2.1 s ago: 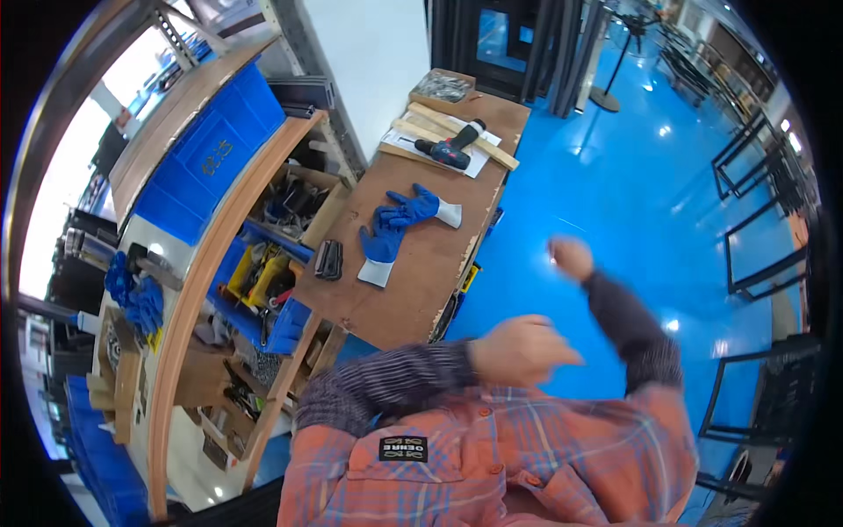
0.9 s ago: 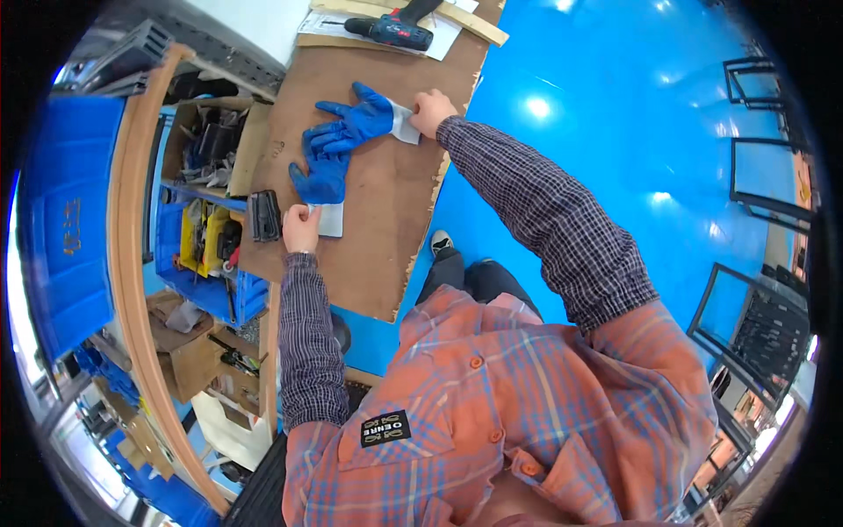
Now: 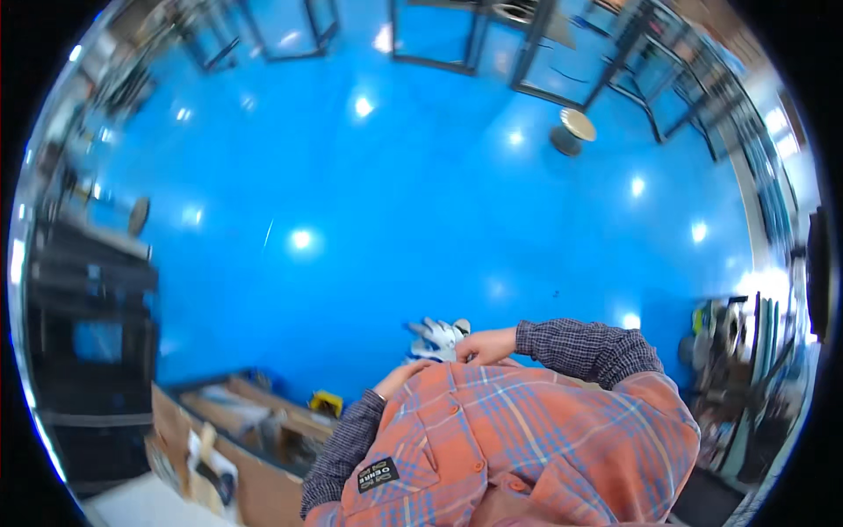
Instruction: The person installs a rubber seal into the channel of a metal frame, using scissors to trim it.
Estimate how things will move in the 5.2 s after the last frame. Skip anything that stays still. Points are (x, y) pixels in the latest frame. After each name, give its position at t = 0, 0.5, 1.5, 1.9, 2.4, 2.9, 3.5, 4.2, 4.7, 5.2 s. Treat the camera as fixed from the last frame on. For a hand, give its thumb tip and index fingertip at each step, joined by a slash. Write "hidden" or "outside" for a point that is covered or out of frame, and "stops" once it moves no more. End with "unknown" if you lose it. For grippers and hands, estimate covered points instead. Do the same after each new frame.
blue and white work glove: (427, 349) (465, 230) (545, 139) (519, 113) (524, 68) hidden hidden (621, 120) (600, 115) (606, 99)
blue and white work glove: (444, 335) (521, 239) (573, 125) (586, 148) (604, 121) (610, 98) (621, 112) (622, 97) (612, 105) (613, 95)
left hand: (426, 372)/(438, 363) (451, 257)/(458, 255) (529, 150)/(529, 156) (510, 113)/(507, 115) (531, 83)/(531, 85) (566, 98)/(567, 103) (560, 95)/(558, 97) (572, 99)/(569, 101) (569, 135)/(566, 135) (570, 107)/(567, 108)
right hand: (466, 367)/(465, 367) (524, 281)/(524, 288) (558, 163)/(553, 170) (579, 171)/(584, 180) (602, 143)/(598, 143) (604, 122)/(600, 126) (607, 127)/(607, 132) (612, 115)/(610, 119) (594, 114)/(591, 118) (597, 100)/(596, 104)

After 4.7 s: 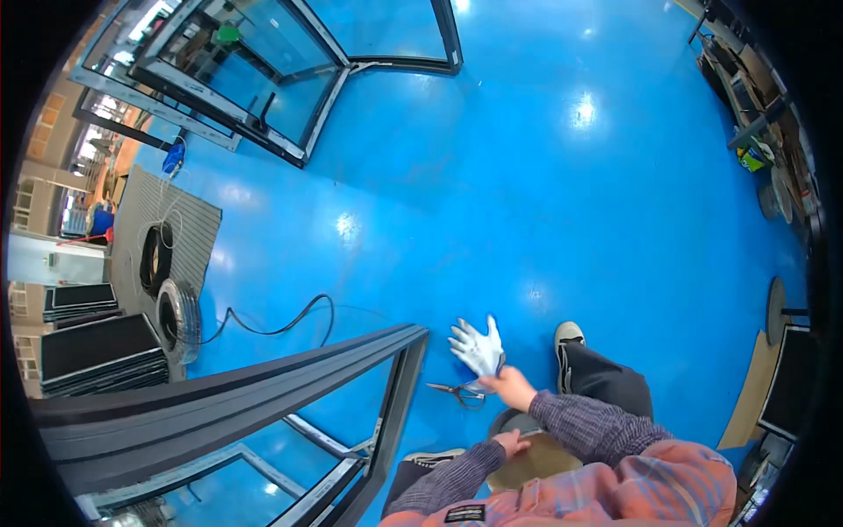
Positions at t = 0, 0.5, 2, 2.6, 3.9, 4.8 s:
blue and white work glove: (477, 348) (470, 392) (459, 477) (448, 451) (459, 434) (460, 426)
blue and white work glove: (485, 362) (491, 397) (479, 488) (466, 463) (476, 444) (478, 438)
left hand: (519, 431)/(508, 418) (475, 468)/(470, 461) unknown
right hand: (483, 383)/(491, 388) (468, 421)/(475, 413) (473, 485)/(488, 473) (461, 462)/(475, 447) (473, 438)/(482, 427) (470, 430)/(476, 418)

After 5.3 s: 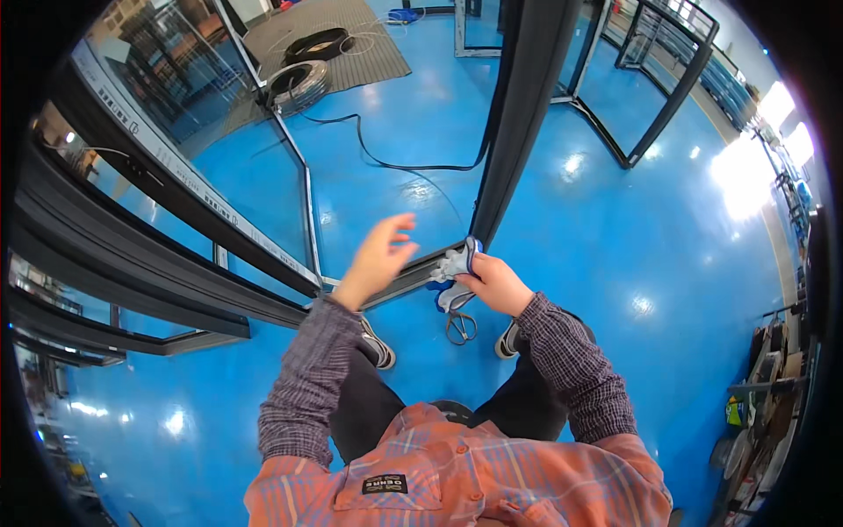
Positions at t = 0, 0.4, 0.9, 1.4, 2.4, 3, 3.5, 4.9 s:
blue and white work glove: (456, 262) (451, 259) (438, 242) (437, 253) (424, 232) (437, 264) (431, 253) (449, 252)
blue and white work glove: (453, 295) (456, 289) (468, 265) (459, 267) (439, 306) (443, 307) (470, 287) (466, 279)
left hand: (409, 246)/(412, 215) (439, 262)/(453, 248) (429, 245)/(437, 243) (427, 243)/(434, 243) (405, 219)/(415, 217) (429, 263)/(426, 260) (421, 247)/(426, 245) (431, 248)/(445, 237)
right hand: (461, 277)/(469, 279) (463, 273)/(460, 265) (468, 250)/(464, 248) (425, 286)/(428, 280) (412, 269)/(415, 262) (412, 281)/(417, 280) (445, 250)/(449, 253) (448, 238)/(443, 236)

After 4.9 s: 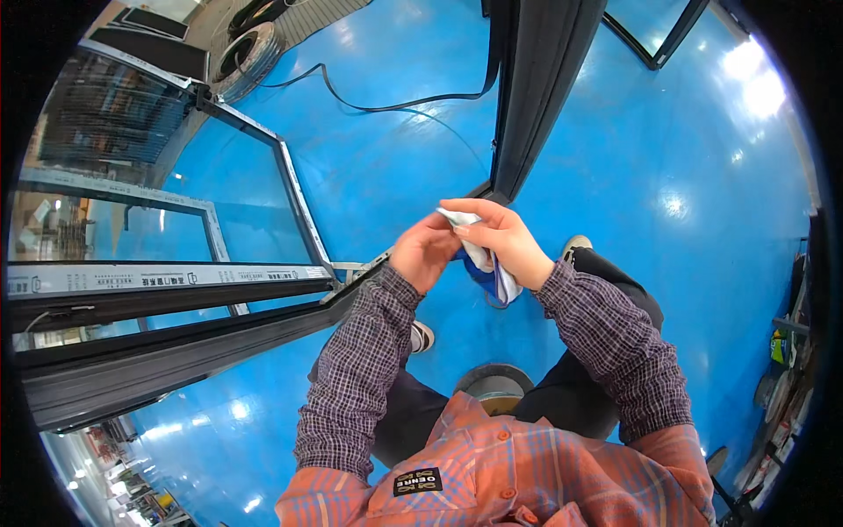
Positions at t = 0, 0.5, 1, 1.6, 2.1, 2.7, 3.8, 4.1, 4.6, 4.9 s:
blue and white work glove: (469, 237) (465, 213) (443, 213) (412, 216) (359, 206) (352, 201) (315, 218) (326, 212) stops
blue and white work glove: (499, 281) (499, 275) (475, 301) (462, 228) (415, 296) hidden (401, 313) (397, 276) (395, 315) (393, 324)
left hand: (444, 233)/(459, 209) (459, 244)/(474, 223) (478, 220)/(476, 203) (389, 166)/(419, 150) (316, 169)/(332, 137) (296, 177)/(308, 137) (272, 196)/(271, 167) (289, 184)/(290, 154) (289, 188)/(284, 162) (285, 190)/(278, 167)
right hand: (463, 225)/(456, 222) (467, 224)/(463, 221) (439, 246)/(438, 247) (414, 301)/(410, 296) (405, 269)/(406, 259) (372, 265)/(366, 255) (372, 278)/(365, 264) (376, 266)/(367, 254) (375, 283)/(370, 273) (373, 293)/(368, 271)

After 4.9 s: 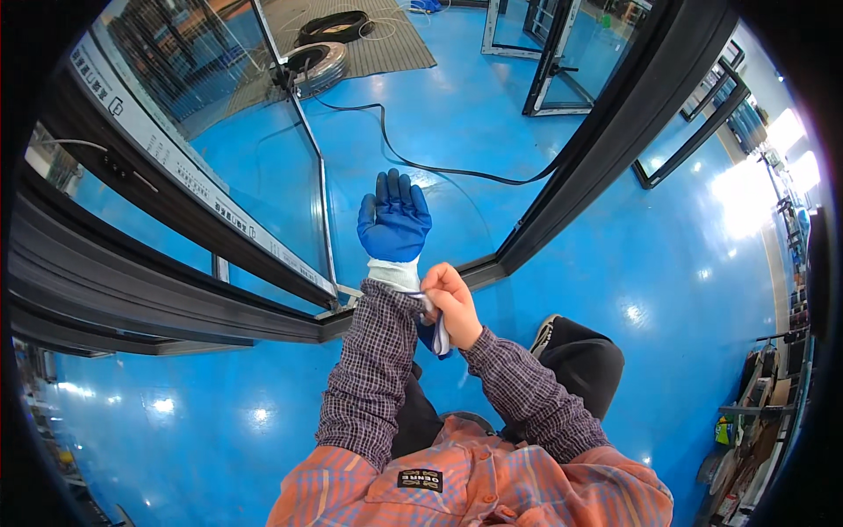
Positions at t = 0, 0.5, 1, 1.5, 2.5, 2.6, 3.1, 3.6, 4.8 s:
blue and white work glove: (394, 231) (391, 231) (392, 231) (387, 231) (427, 237) (430, 231) hidden hidden hidden
blue and white work glove: (436, 333) (422, 320) (430, 313) (438, 319) (459, 331) (459, 320) (500, 302) (467, 249) (474, 269)
left hand: (367, 197)/(375, 176) (367, 199)/(373, 177) (367, 199)/(373, 177) (361, 194)/(373, 172) (455, 213)/(443, 194) (458, 214)/(445, 195) (482, 239)/(494, 223) (457, 250)/(460, 236) (479, 258)/(480, 249)
right hand: (426, 304)/(427, 285) (420, 294)/(422, 272) (424, 280)/(430, 263) (405, 322)/(404, 311) (423, 291)/(430, 286) (421, 291)/(428, 287) (512, 243)/(511, 240) (524, 228)/(512, 234) (496, 265)/(493, 257)

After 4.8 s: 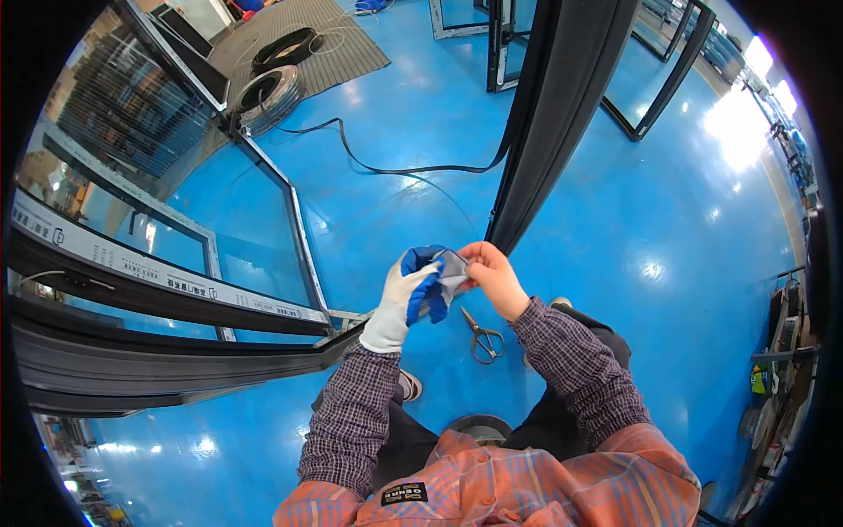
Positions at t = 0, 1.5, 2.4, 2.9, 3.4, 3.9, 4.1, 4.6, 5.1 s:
blue and white work glove: (439, 279) (464, 250) (479, 356) (466, 479) (502, 472) (586, 416) (618, 388) (543, 303) (503, 355)
left hand: (440, 267)/(442, 257) (447, 290)/(458, 284) (485, 358)/(495, 350) (466, 473)/(482, 438) (513, 455)/(534, 418) (528, 419)/(552, 398) (539, 416)/(555, 392) (500, 349)/(495, 338) (442, 294)/(442, 277)
right hand: (463, 269)/(459, 261) (450, 229)/(444, 200) (461, 352)/(461, 343) (425, 495)/(389, 515) (514, 468)/(461, 505) (660, 387)/(627, 437) (707, 349)/(703, 375) (539, 263)/(515, 251) (485, 357)/(494, 331)

